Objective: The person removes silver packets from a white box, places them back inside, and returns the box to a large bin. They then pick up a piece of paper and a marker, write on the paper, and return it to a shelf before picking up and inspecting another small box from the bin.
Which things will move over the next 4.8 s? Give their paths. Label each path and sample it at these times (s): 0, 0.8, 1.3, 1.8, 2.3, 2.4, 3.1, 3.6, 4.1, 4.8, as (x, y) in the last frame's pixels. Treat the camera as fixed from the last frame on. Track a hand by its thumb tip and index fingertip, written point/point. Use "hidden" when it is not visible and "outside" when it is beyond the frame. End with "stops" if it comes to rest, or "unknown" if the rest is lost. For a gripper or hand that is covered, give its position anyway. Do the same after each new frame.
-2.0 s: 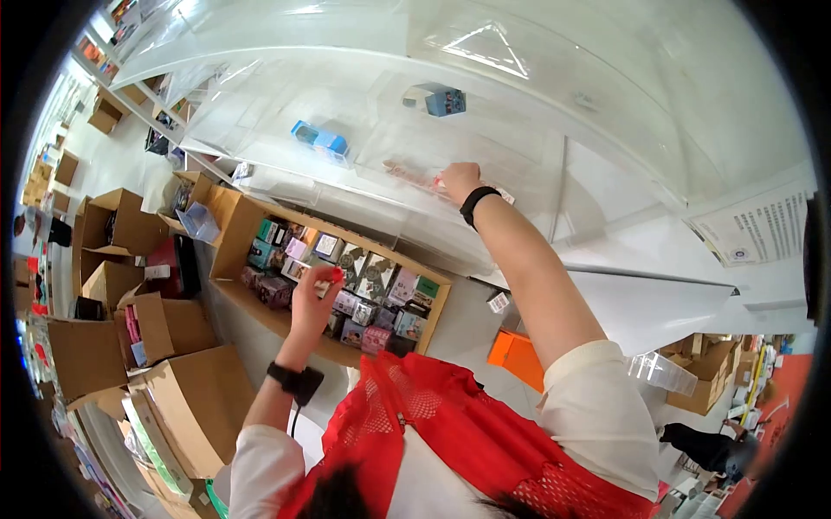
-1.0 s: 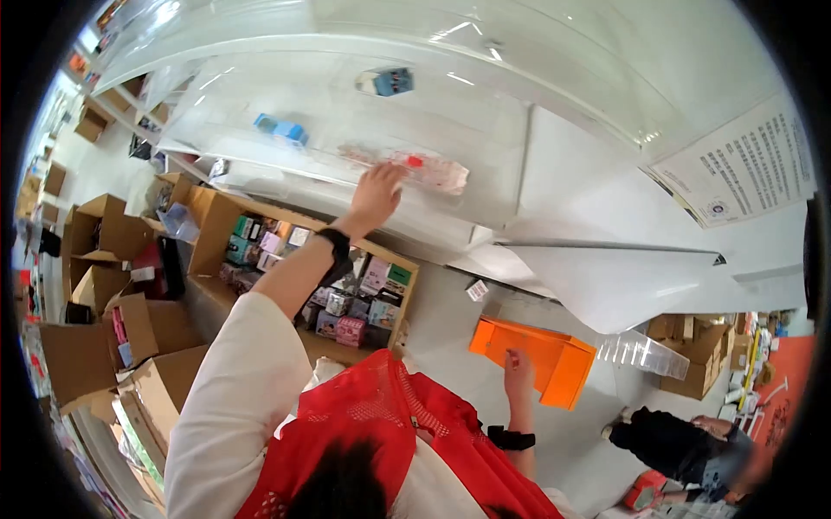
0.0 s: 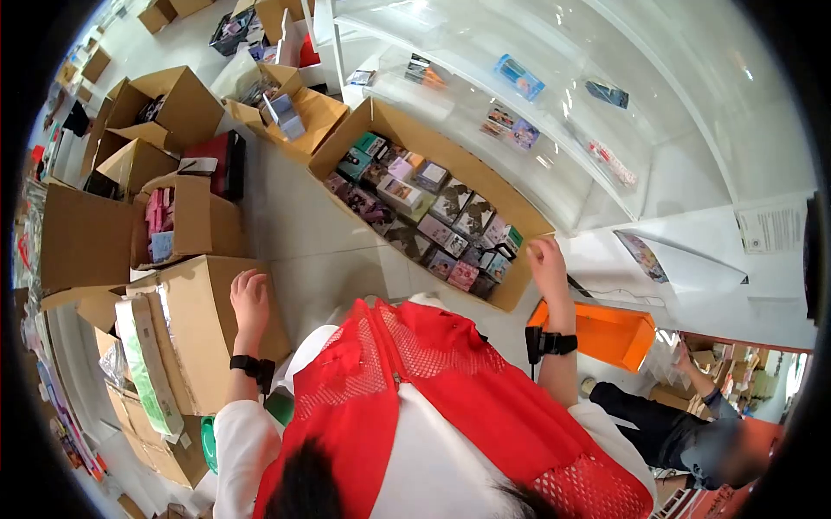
purple anime character box: (523, 135) (523, 135) (530, 130) (442, 187) (421, 180) (428, 176) (460, 199) (459, 210) (442, 210) (395, 209)
left hand: (261, 288)/(262, 279) (358, 172)/(363, 164) (372, 176)/(377, 171) (403, 169)/(406, 167) (409, 170)/(410, 179) (409, 158)/(422, 178) (444, 187)/(461, 208) (443, 207)/(452, 220) (426, 203)/(434, 219) (351, 175)/(358, 181)
right hand: (531, 251)/(532, 244) (512, 149)/(535, 154) (519, 134)/(538, 149) (453, 194)/(445, 203) (431, 196)/(434, 203) (446, 200)/(440, 200) (487, 207)/(476, 204) (479, 198)/(480, 204) (460, 207)/(472, 196) (400, 222)/(399, 202)

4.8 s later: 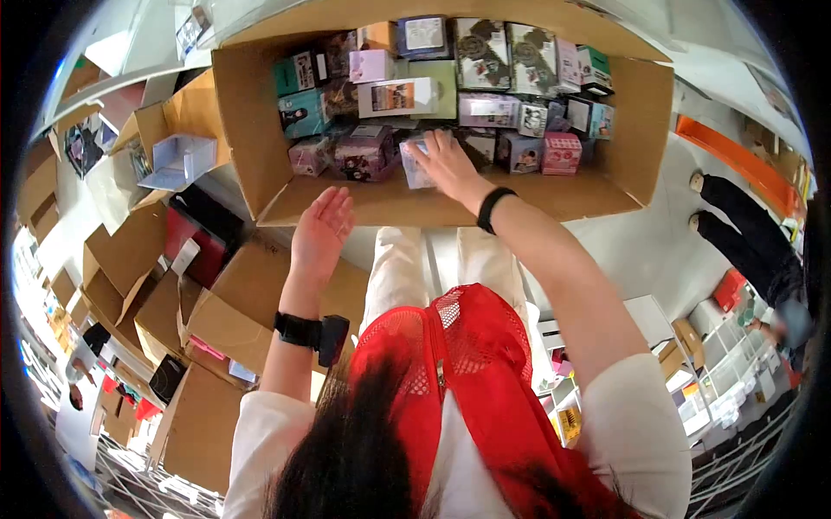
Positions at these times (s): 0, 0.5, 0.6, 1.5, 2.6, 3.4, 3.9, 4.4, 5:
purple anime character box: (421, 162) (408, 154) (407, 155) (456, 84) (419, 64) (415, 65) (419, 67) (417, 71) (425, 68)
white box with orange picture: (396, 97) (396, 97) (396, 97) (389, 99) (382, 111) (392, 112) stops
left hand: (314, 202)/(332, 190) (282, 218)/(296, 206) (286, 209)/(299, 197) (411, 116)/(408, 70) (424, 112)/(421, 80) (415, 110)/(415, 83) (417, 108)/(414, 86) (408, 116)/(408, 95) (415, 108)/(413, 86)
right hand: (440, 168)/(416, 141) (431, 158)/(434, 136) (433, 156)/(432, 137) (482, 96)/(488, 80) (442, 73)/(449, 51) (423, 85)/(441, 68) (478, 111)/(487, 115) (486, 114)/(489, 115) (496, 112)/(495, 103)

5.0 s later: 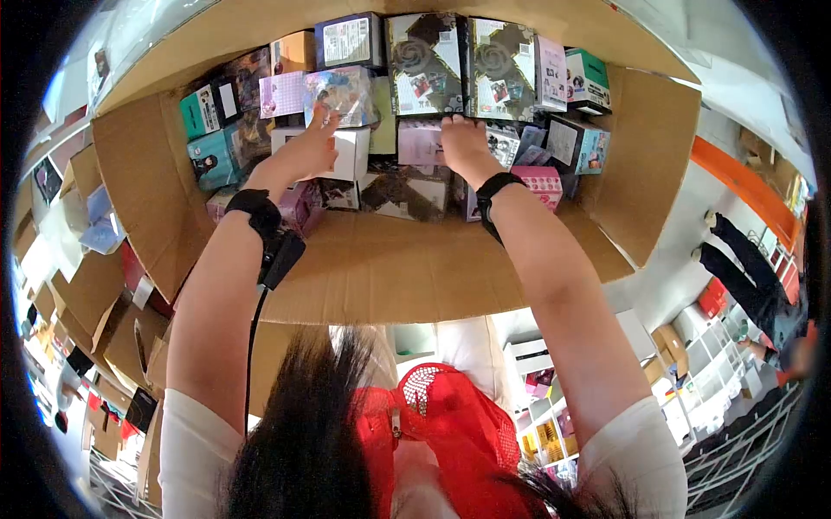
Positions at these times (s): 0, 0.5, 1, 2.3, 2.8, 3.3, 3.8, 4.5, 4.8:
purple anime character box: (338, 97) (306, 105) (306, 105) (306, 105) (320, 98) (324, 111) (331, 109) stops
long lilac printed box: (436, 141) (395, 146) (225, 79) (258, 61) stops
left hand: (333, 151)/(334, 117) (337, 142)/(332, 121) (244, 102)/(252, 95) (255, 123)/(264, 90) (290, 133)/(287, 101) (309, 145)/(292, 127) (235, 175)/(248, 140) (549, 492)/(551, 477) (533, 509)/(533, 497)
right hand: (449, 143)/(450, 129) (426, 155)/(442, 125) (260, 58)/(280, 28) (286, 130)/(286, 85) (339, 117)/(375, 81) (368, 136)/(372, 103) (763, 234)/(769, 210) unknown

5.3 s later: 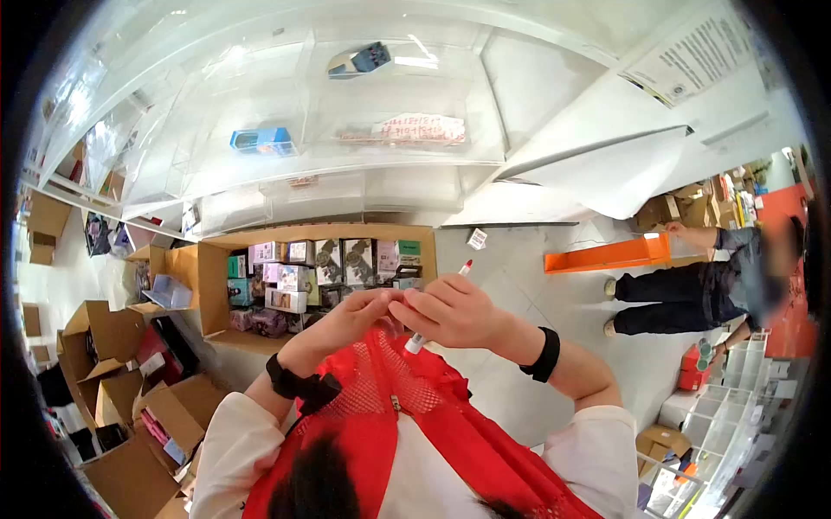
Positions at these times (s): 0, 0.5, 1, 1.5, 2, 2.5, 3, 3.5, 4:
white paper with red numbers: (409, 130) (409, 130) (403, 135) (427, 106) (425, 177) (352, 290) (355, 270) (368, 262) (357, 296)
white marker with red end: (438, 308) (533, 285) (659, 242) (641, 224) (568, 205) (513, 275) (521, 244) (571, 283) (538, 289)
red marker cap: hidden (405, 235) (355, 175) (311, 123) (287, 226) (335, 256) (378, 282) (376, 274) hidden
left hand: (388, 295)/(409, 299) (451, 212)/(454, 219) (401, 141)/(368, 118) (400, 97)/(375, 99) (359, 213)/(336, 194) (437, 301)/(446, 316) (385, 296)/(405, 300) (400, 303)/(405, 302) (398, 336)/(401, 346)
right hand: (418, 311)/(400, 306) (524, 264)/(519, 245) (663, 237)/(653, 224) (626, 216)/(642, 195) (546, 184)/(570, 168) (482, 269)/(515, 237) (496, 244)/(526, 213) (566, 266)/(598, 238) (512, 302)/(516, 298)

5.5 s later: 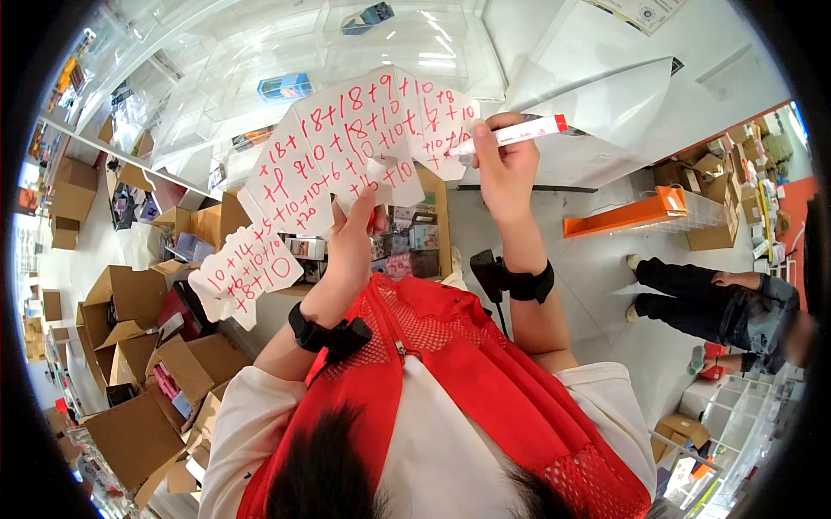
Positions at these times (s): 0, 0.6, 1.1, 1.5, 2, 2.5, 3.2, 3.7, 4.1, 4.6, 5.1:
white paper with red numbers: (340, 153) (338, 157) (340, 158) (333, 155) (331, 152) (335, 155) (331, 153) (334, 154) (334, 153) (353, 125) (392, 65)
white marker with red end: (506, 136) (522, 150) (506, 146) (505, 146) (510, 141) (508, 141) (516, 145) (505, 143) (519, 151) (558, 197) (598, 202)
red marker cap: (373, 219) (368, 218) (366, 217) (363, 216) (365, 217) (366, 215) (365, 215) (365, 216) (367, 216) (371, 181) (379, 146)
left hand: (367, 189)/(376, 191) (364, 191)/(367, 190) (360, 186)/(368, 196) (355, 187)/(364, 182) (356, 187)/(364, 182) (357, 184)/(364, 181) (358, 185)/(363, 185) (360, 187)/(364, 182) (362, 188)/(365, 185) (381, 142)/(379, 151) (414, 73)/(410, 79)
right hand: (474, 127)/(479, 134) (490, 138)/(495, 143) (465, 139)/(475, 141) (462, 136)/(473, 140) (464, 130)/(476, 134) (462, 130)/(473, 132) (478, 132)/(484, 135) (461, 135)/(473, 135) (481, 138)/(491, 136) (550, 169)/(552, 169) (600, 159)/(599, 162)

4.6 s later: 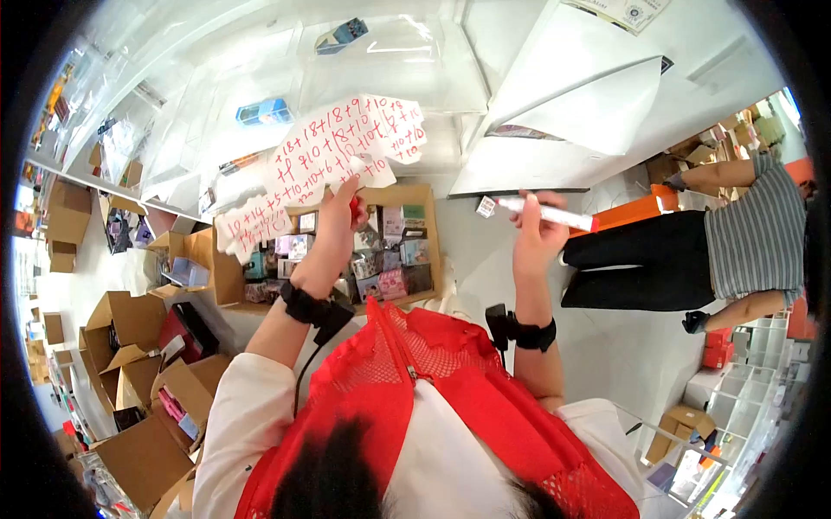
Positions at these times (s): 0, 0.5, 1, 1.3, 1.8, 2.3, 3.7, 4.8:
white paper with red numbers: (327, 158) (366, 87) (383, 94) stops
white marker with red end: (545, 213) (592, 201) (594, 173) (571, 141) (540, 139) (483, 149) (368, 102) (368, 102)
red marker cap: (355, 206) (364, 165) (371, 135) (458, 141) (488, 144) (431, 167) (353, 104) (353, 104)
left hand: (354, 178)/(354, 187) (389, 93)/(385, 100) (399, 95)/(396, 110) (498, 124)/(495, 112) (531, 120)/(529, 103) (461, 140)/(455, 130) (236, 384)/(235, 376) (169, 370)/(171, 366)
right hand: (530, 198)/(532, 197) (586, 175)/(586, 177) (590, 147)/(591, 142) (585, 109)/(589, 106) (559, 113)/(565, 109) (506, 132)/(492, 124) (458, 279)/(464, 265) (409, 329)/(408, 324)

